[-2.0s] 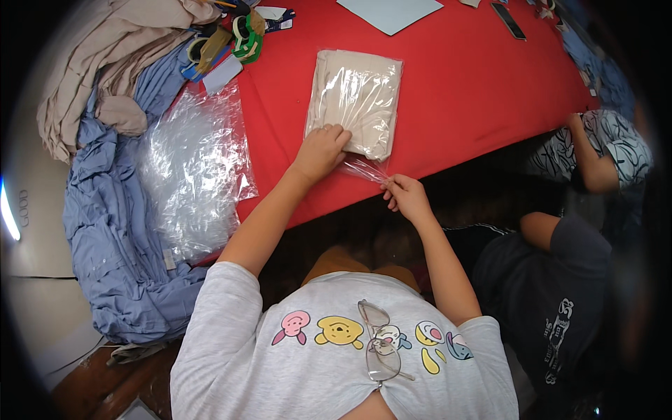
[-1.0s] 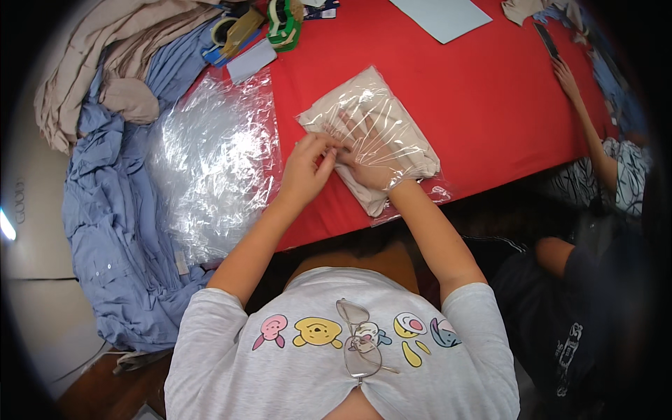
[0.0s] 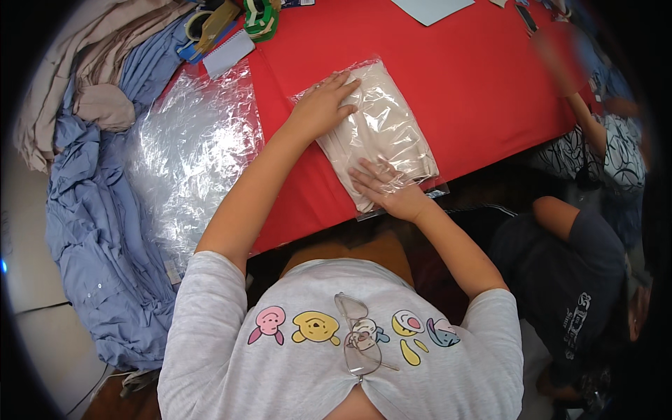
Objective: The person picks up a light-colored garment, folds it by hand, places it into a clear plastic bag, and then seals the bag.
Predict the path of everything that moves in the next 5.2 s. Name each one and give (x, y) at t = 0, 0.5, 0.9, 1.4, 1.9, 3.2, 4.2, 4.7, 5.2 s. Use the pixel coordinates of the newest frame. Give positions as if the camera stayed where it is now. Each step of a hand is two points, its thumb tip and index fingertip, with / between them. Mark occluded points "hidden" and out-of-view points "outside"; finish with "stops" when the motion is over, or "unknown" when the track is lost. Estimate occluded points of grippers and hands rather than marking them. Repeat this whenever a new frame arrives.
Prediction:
folded beige garment in clear plastic bag: (368, 136) (368, 132) (367, 136) (374, 138) (372, 136) (363, 138) (357, 121) (347, 115) (349, 115)
left hand: (352, 104)/(353, 78) (308, 100)/(309, 89) (313, 101)/(304, 89) (356, 115)/(346, 84) (382, 164)/(383, 123) (412, 186)/(424, 165) (349, 180)/(354, 156) (350, 192)/(367, 166) (340, 181)/(357, 152)
right hand: (372, 195)/(354, 178) (320, 153)/(311, 123) (329, 181)/(316, 153) (361, 186)/(381, 154) (369, 182)/(388, 144) (386, 196)/(396, 163) (333, 176)/(320, 150) (311, 112)/(299, 89) (317, 126)/(303, 101)

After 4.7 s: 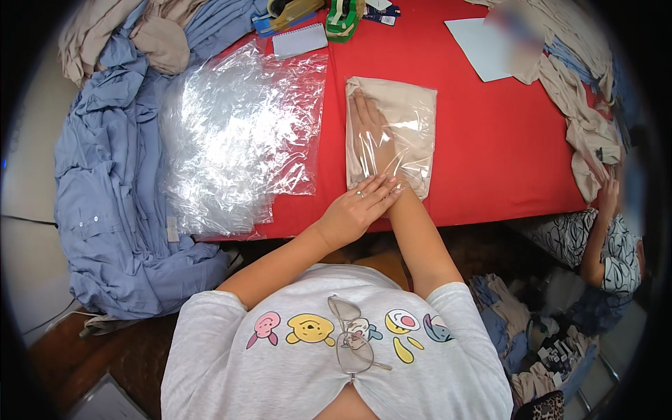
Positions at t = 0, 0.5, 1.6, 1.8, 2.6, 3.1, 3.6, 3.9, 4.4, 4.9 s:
folded beige garment in clear plastic bag: (391, 136) (391, 137) (397, 167) (397, 169) (401, 173) (407, 163) (412, 154) (414, 154) (411, 148) (407, 154)
left hand: (373, 206)/(396, 188) (366, 194)/(391, 173) (415, 172)/(419, 138) (421, 198)/(429, 168) (376, 229)/(380, 213) (417, 198)/(430, 173) (420, 181)/(430, 152) (422, 181)/(432, 155) (420, 181)/(430, 157) (409, 185)/(422, 161)
right hand: (357, 123)/(353, 98) (357, 137)/(352, 110) (436, 239)/(438, 233) (425, 224)/(421, 231) (418, 229)/(418, 218) (425, 230)/(427, 225) (398, 221)/(400, 216) (395, 238)/(394, 231) (403, 223)/(402, 215) (395, 251)/(390, 239)

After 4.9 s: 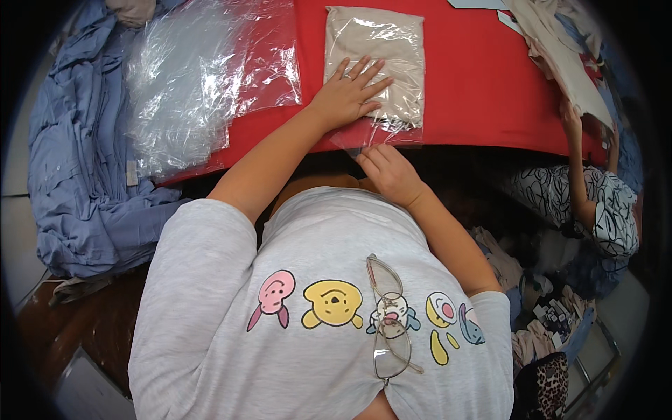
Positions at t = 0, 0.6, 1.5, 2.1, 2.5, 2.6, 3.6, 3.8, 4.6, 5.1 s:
left hand: (380, 104)/(393, 78) (380, 120)/(398, 90) (375, 123)/(405, 99) (381, 123)/(408, 103) (338, 128)/(361, 94) (306, 133)/(322, 107) (290, 132)/(291, 127) (297, 114)/(296, 107) (325, 64)/(325, 66) (316, 114)/(333, 94)
right hand: (366, 171)/(360, 157) (380, 155)/(380, 149) (370, 155)/(374, 141) (371, 165)/(371, 160) (379, 164)/(384, 150) (381, 164)/(384, 152) (320, 94)/(337, 62) (318, 139)/(339, 96) (399, 117)/(392, 119) (338, 156)/(353, 133)

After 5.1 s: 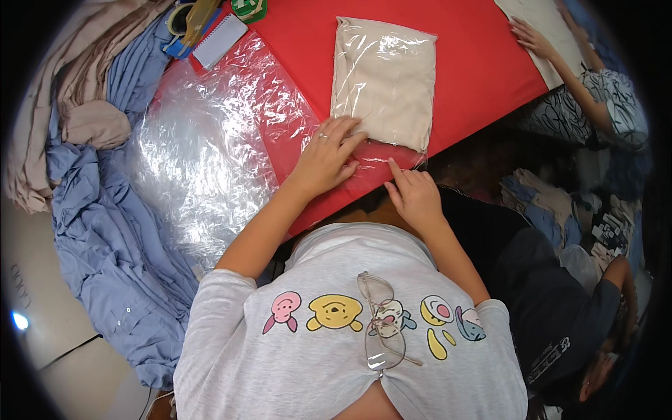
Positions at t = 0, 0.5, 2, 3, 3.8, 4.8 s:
left hand: (353, 158)/(362, 134) (355, 140)/(365, 116) (339, 135)/(339, 124) (344, 150)/(347, 142) (345, 57)/(358, 39) (382, 141)/(389, 103)
right hand: (389, 186)/(393, 160) (364, 179)/(357, 157) (347, 122)/(343, 105) (339, 84)/(329, 54) (337, 102)/(330, 77) (453, 154)/(450, 131)

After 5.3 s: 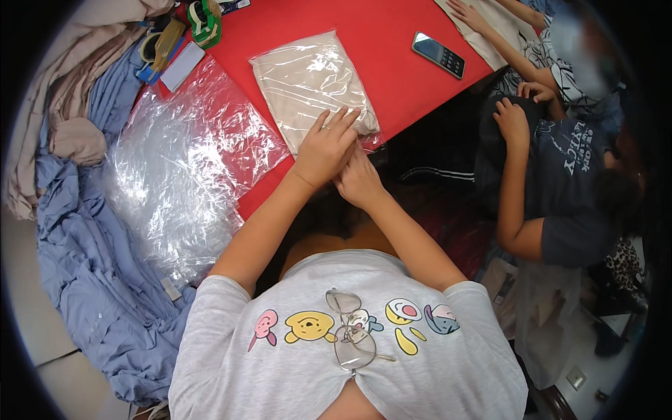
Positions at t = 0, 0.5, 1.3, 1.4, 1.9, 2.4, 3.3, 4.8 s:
folded beige garment in clear plastic bag: (315, 96) (322, 98) (321, 107) (321, 108) (320, 109) (319, 106) (316, 97) (280, 111)
left hand: (351, 142)/(352, 131) (328, 162)/(337, 128) (314, 187)/(319, 169) (314, 187)/(318, 169) (298, 140)/(299, 141) (296, 137)/(281, 125) (322, 98)/(314, 71) (244, 166)/(251, 158)
right hand: (336, 172)/(336, 145) (354, 172)/(360, 139) (372, 162)/(364, 146) (370, 165)/(360, 152) (368, 124)/(368, 135) (367, 122)/(379, 122) (325, 99)/(325, 73) (389, 115)/(387, 112)

